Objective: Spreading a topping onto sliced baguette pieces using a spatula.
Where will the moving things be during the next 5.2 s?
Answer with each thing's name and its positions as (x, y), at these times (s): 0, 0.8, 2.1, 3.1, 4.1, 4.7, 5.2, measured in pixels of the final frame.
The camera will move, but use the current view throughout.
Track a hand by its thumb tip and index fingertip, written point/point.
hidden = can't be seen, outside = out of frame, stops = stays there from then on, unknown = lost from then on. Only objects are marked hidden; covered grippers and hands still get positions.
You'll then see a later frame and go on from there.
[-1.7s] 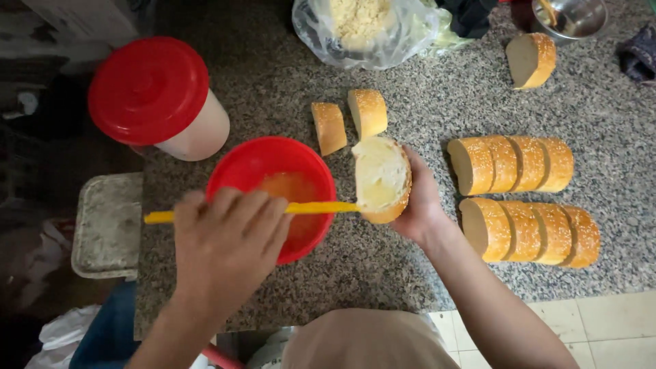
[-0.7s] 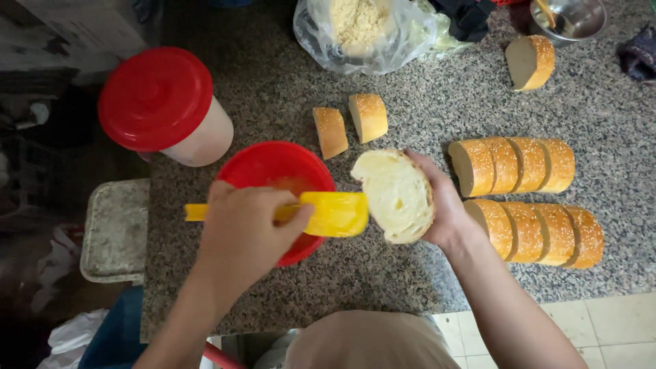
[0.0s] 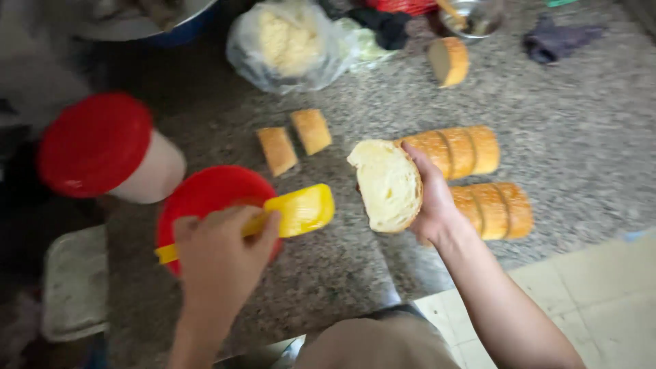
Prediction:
yellow plastic spatula: (275, 219) (313, 228) (298, 175) (201, 232) (206, 233) (229, 215) (215, 169)
sesame baguette slice: (387, 186) (506, 153) (487, 140) stops
sesame baguette slice: (449, 62) (449, 62) (409, 49) (362, 131) (320, 193) (323, 185) (290, 198)
left hand: (271, 218)/(257, 224) (316, 233)/(301, 238) (301, 174)/(289, 180) (207, 232)/(195, 243) (241, 223)/(253, 229) (218, 220)/(221, 227) (199, 173)/(208, 166)
right hand: (408, 146)/(376, 157) (505, 129)/(491, 131) (395, 58)/(426, 41) (387, 90)/(348, 108) (335, 153)/(316, 170) (342, 147)/(321, 159) (306, 141)/(284, 162)

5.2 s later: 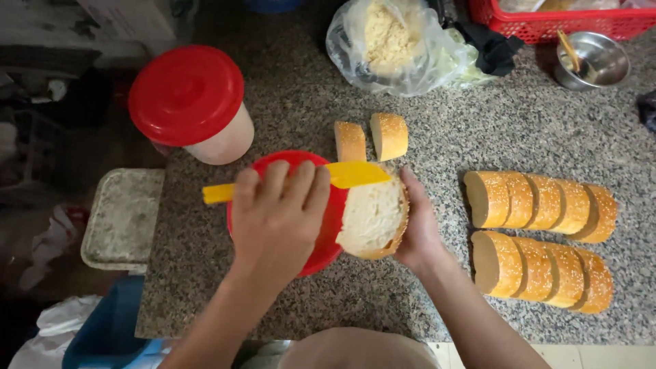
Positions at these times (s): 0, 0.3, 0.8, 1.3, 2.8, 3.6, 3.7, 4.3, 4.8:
yellow plastic spatula: (330, 176) (317, 204) (324, 202) (296, 188) (306, 218) (343, 220) (323, 227) (389, 224) (362, 177)
sesame baguette slice: (374, 216) (395, 206) (386, 225) (396, 218) (399, 210) (394, 193) (400, 195) (394, 224) (386, 234)
left hand: (316, 177)/(321, 170) (293, 212)/(300, 200) (329, 198)/(315, 201) (303, 185)/(292, 195) (294, 221)/(291, 224) (332, 227)/(329, 209) (299, 232)/(312, 214) (387, 210)/(381, 201) (362, 167)/(351, 163)
right hand: (412, 163)/(369, 174) (431, 164)/(388, 172) (412, 168)/(379, 172) (424, 172)/(391, 176) (435, 179)/(396, 184) (428, 168)/(389, 165) (431, 169)/(394, 165) (402, 183)/(376, 196) (398, 186)/(372, 201)

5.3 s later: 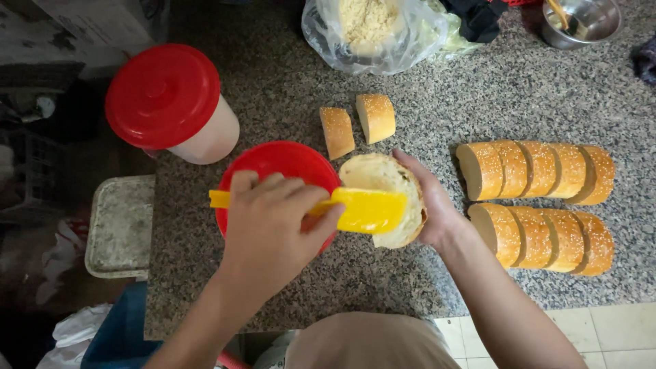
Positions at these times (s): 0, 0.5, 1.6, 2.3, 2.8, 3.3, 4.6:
yellow plastic spatula: (334, 207) (295, 173) (260, 198) (250, 207) (290, 201) (295, 174) (284, 187)
sesame baguette slice: (383, 198) (397, 194) (403, 210) (397, 200) (392, 189) (359, 202) (390, 202)
left hand: (336, 205)/(324, 204) (293, 165)/(281, 172) (260, 194)/(248, 196) (288, 208)/(298, 215) (279, 201)/(280, 207) (276, 176)/(288, 168) (287, 186)/(281, 192)
right hand: (401, 155)/(371, 177) (416, 149)/(384, 165) (389, 230)/(417, 184) (425, 160)/(396, 168) (421, 151)/(391, 157) (390, 154)/(355, 163) (420, 154)/(388, 164)

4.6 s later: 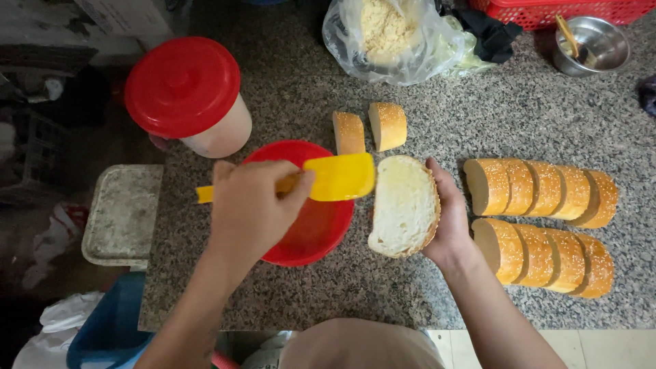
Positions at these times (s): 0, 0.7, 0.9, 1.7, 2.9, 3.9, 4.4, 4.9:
yellow plastic spatula: (305, 181) (305, 201) (259, 196) (298, 202) (378, 184) (352, 219) (452, 236) (480, 244)
sesame baguette slice: (404, 206) (406, 207) (405, 203) (396, 200) (401, 219) (443, 200) (583, 222) outside
left hand: (310, 180)/(302, 186) (284, 207)/(289, 209) (300, 206)/(308, 212) (286, 202)/(287, 208) (384, 176)/(372, 163) (366, 219)/(348, 216) (454, 238)/(436, 234) (487, 247)/(469, 245)
right hand: (439, 160)/(404, 168) (438, 170)/(404, 175) (439, 175)/(402, 177) (436, 171)/(404, 172) (406, 173)/(379, 185) (470, 155)/(428, 168) (610, 197)/(567, 187) outside/(631, 247)

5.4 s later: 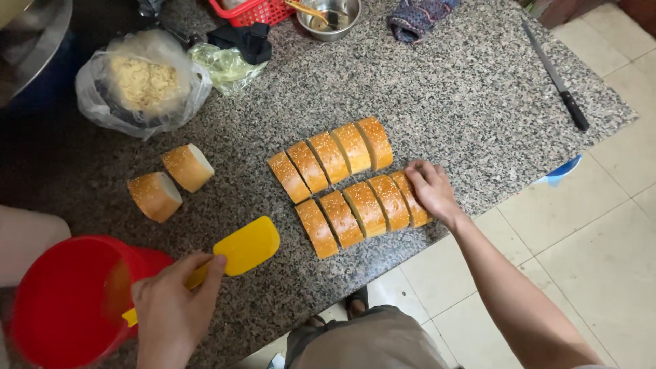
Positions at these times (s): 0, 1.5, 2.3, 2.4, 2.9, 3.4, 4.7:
yellow plastic spatula: (217, 260) (76, 300) (77, 312) (133, 285) (27, 288) (64, 262) (46, 267)
sesame baguette slice: (412, 198) (435, 191) stops
sesame baguette slice: (155, 196) (157, 195) (196, 226) (203, 227) (184, 233) (168, 236) (186, 245)
left hand: (220, 265)/(210, 269) (72, 303)/(67, 304) (112, 296)/(131, 297) (123, 304)/(126, 303) (28, 292)/(24, 288) (55, 270)/(64, 261) (45, 266)/(39, 270)
right hand: (408, 169)/(409, 165) (152, 198)/(173, 169) (202, 196)/(187, 204) (208, 194)/(190, 206) (186, 194)/(182, 203) (172, 195)/(162, 208) (175, 200)/(177, 214)

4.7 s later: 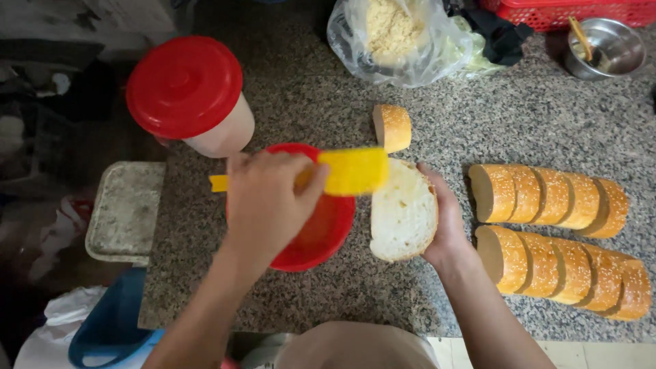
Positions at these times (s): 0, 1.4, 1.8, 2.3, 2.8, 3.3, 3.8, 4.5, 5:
yellow plastic spatula: (320, 174) (298, 206) (330, 181) (345, 208) (402, 198) (374, 194) (349, 202) (299, 194) (285, 194)
sesame baguette slice: (403, 211) (407, 199) (390, 185) (397, 192) (398, 229) (403, 224) (421, 202) (435, 211) (433, 208)
left hand: (325, 174)/(309, 173) (289, 205)/(291, 210) (312, 181)/(312, 170) (338, 206)/(338, 194) (388, 181)/(393, 169) (381, 196)/(367, 200) (352, 196)/(334, 212) (311, 191)/(295, 193) (293, 191)/(280, 194)
right hand: (426, 165)/(398, 174) (435, 180)/(405, 174) (422, 161)/(396, 149) (418, 163)/(387, 164) (396, 185)/(373, 182) (404, 180)/(377, 186) (444, 163)/(405, 168) (422, 222)/(456, 219) (409, 231)/(461, 188)

